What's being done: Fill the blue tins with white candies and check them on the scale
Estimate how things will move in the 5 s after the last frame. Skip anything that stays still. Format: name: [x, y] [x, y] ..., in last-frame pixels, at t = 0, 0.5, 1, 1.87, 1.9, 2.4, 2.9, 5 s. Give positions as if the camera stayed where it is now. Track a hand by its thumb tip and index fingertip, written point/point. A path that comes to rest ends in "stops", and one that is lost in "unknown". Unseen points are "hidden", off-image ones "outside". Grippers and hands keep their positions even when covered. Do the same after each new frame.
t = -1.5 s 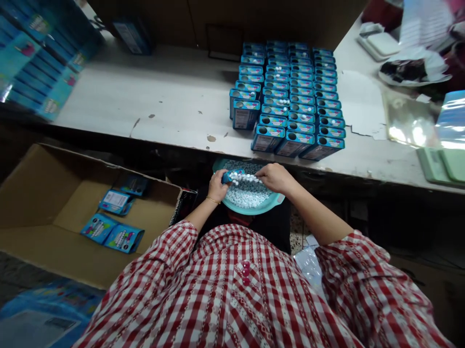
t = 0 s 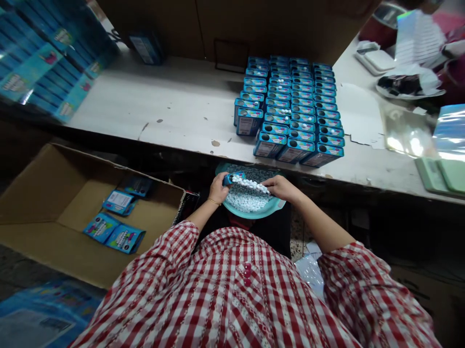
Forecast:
blue candy tin: [233, 179] [238, 181] [228, 179] [235, 182] [235, 183] [226, 163] [248, 124] [249, 116]
blue candy tin: [125, 239] [125, 239] [125, 239] [125, 239] [125, 239] [125, 239] [125, 239] [118, 218]
narrow metal scoop: [252, 184] [251, 182] [242, 195] [248, 183] [248, 185] [261, 189] [253, 200] [253, 195]
left hand: [231, 185]/[230, 175] [233, 187]/[235, 178] [227, 186]/[222, 177] [231, 187]/[232, 178] [231, 187]/[232, 178] [225, 171]/[218, 161] [241, 134]/[240, 107] [126, 218]/[135, 201]
right hand: [266, 190]/[256, 189] [263, 182]/[258, 183] [252, 199]/[248, 198] [259, 184]/[252, 186] [258, 184]/[252, 186] [273, 193]/[265, 191] [264, 203]/[257, 201] [261, 199]/[256, 196]

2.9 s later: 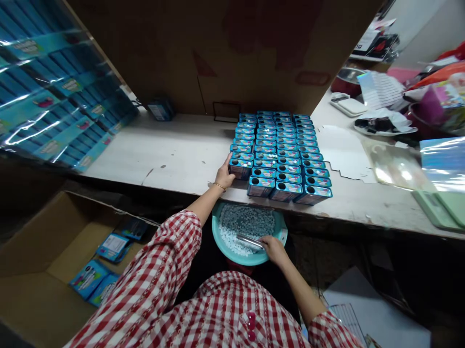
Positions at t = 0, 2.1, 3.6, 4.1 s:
blue candy tin: [106, 290] [116, 266] [230, 224] [229, 220]
narrow metal scoop: [251, 241] [251, 233] [248, 226] [258, 221]
left hand: [235, 175]/[233, 152] [114, 272]/[128, 249] [230, 231]/[231, 219] [226, 229]/[224, 218]
right hand: [263, 244]/[255, 242] [260, 237]/[255, 234] [263, 228]/[258, 229] [270, 225]/[265, 224]

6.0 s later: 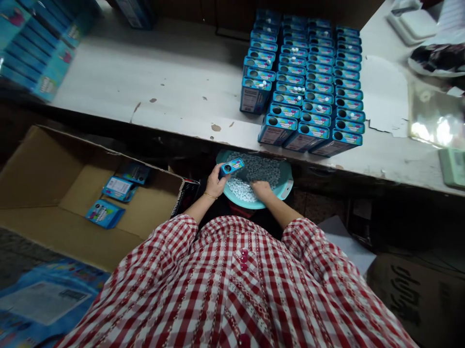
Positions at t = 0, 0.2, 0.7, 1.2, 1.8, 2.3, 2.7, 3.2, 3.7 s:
narrow metal scoop: [247, 183] [245, 186] [256, 172] [248, 170] [249, 178] [250, 183] [249, 174] [249, 174] [269, 168]
right hand: [252, 189]/[252, 187] [253, 192]/[250, 190] [268, 178]/[260, 174] [260, 168]/[255, 167] unknown

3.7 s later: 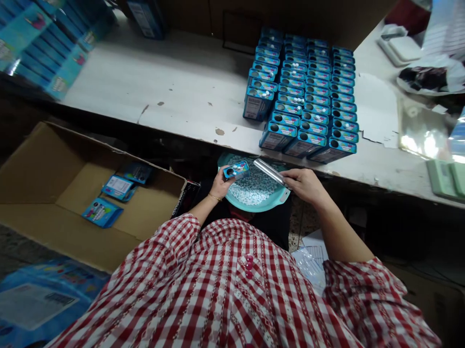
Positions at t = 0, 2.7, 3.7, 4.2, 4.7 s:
blue candy tin: [235, 170] [258, 114] stops
blue candy tin: [118, 187] [202, 175] [238, 172] [238, 174] [225, 169]
narrow metal scoop: [270, 172] hidden [255, 171] [259, 174] [244, 184]
left hand: [235, 178]/[231, 168] [202, 181]/[195, 169] [236, 179]/[240, 168] [236, 181]/[240, 171] [226, 175]/[218, 167]

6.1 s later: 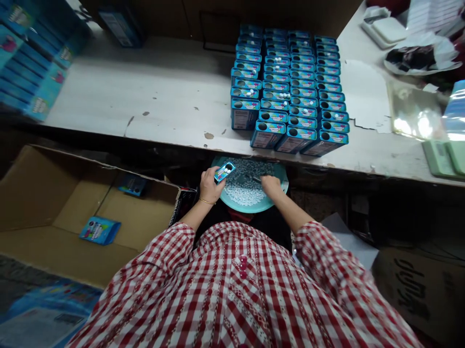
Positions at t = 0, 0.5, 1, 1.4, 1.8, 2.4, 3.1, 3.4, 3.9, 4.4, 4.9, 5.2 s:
blue candy tin: [225, 172] [221, 172] [231, 173] [229, 170] [221, 172] [225, 174] [223, 177] [231, 176] [218, 175] [227, 173] [229, 167] [224, 128]
narrow metal scoop: [255, 179] [244, 187] [246, 171] [253, 173] [240, 185] [250, 174] [261, 175] [254, 181] [245, 184] [255, 171] [249, 186] [246, 193]
left hand: [223, 179]/[221, 169] [220, 178]/[216, 168] [228, 181]/[229, 170] [226, 177]/[226, 168] [220, 179]/[216, 169] [223, 180]/[222, 171] [225, 181]/[221, 172] [228, 180]/[228, 171] [217, 180]/[216, 170] [222, 180]/[225, 169] [230, 174]/[223, 163] [234, 149]/[223, 130]
right hand: [264, 183]/[260, 184] [257, 190]/[251, 189] [259, 173]/[255, 172] [268, 174]/[263, 176] [242, 193]/[243, 192] [261, 181]/[255, 177] [274, 178]/[267, 178] [266, 185]/[262, 185] [258, 188]/[252, 187] [268, 176]/[263, 177] [223, 168]/[229, 161] [218, 132]/[224, 122]

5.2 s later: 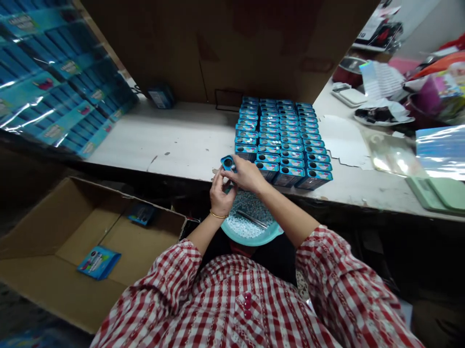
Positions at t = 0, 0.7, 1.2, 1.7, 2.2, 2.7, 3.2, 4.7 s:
blue candy tin: [228, 168] [243, 164] stops
teal basin of white candies: [251, 217] [251, 215] [253, 223] [225, 246] [187, 171] [177, 146] stops
open cardboard box: [93, 249] [93, 249] [93, 249] [93, 249] [93, 249] [111, 244] [48, 281] hidden
magenta plastic basket: hidden hidden hidden hidden [226, 234] [226, 234] [226, 234] [261, 218]
left hand: [236, 184]/[227, 169] [238, 178]/[231, 162] [220, 232]/[209, 222] [186, 281]/[183, 255] [161, 226]/[157, 208] [171, 243]/[165, 229] [125, 271]/[113, 262] [235, 222]/[229, 218]
right hand: [223, 171]/[228, 163] [278, 225]/[283, 219] [272, 245]/[274, 242] [262, 268]/[263, 257] [214, 180]/[216, 177] [177, 226]/[185, 215] [117, 293]/[117, 288] [261, 221]/[265, 222]

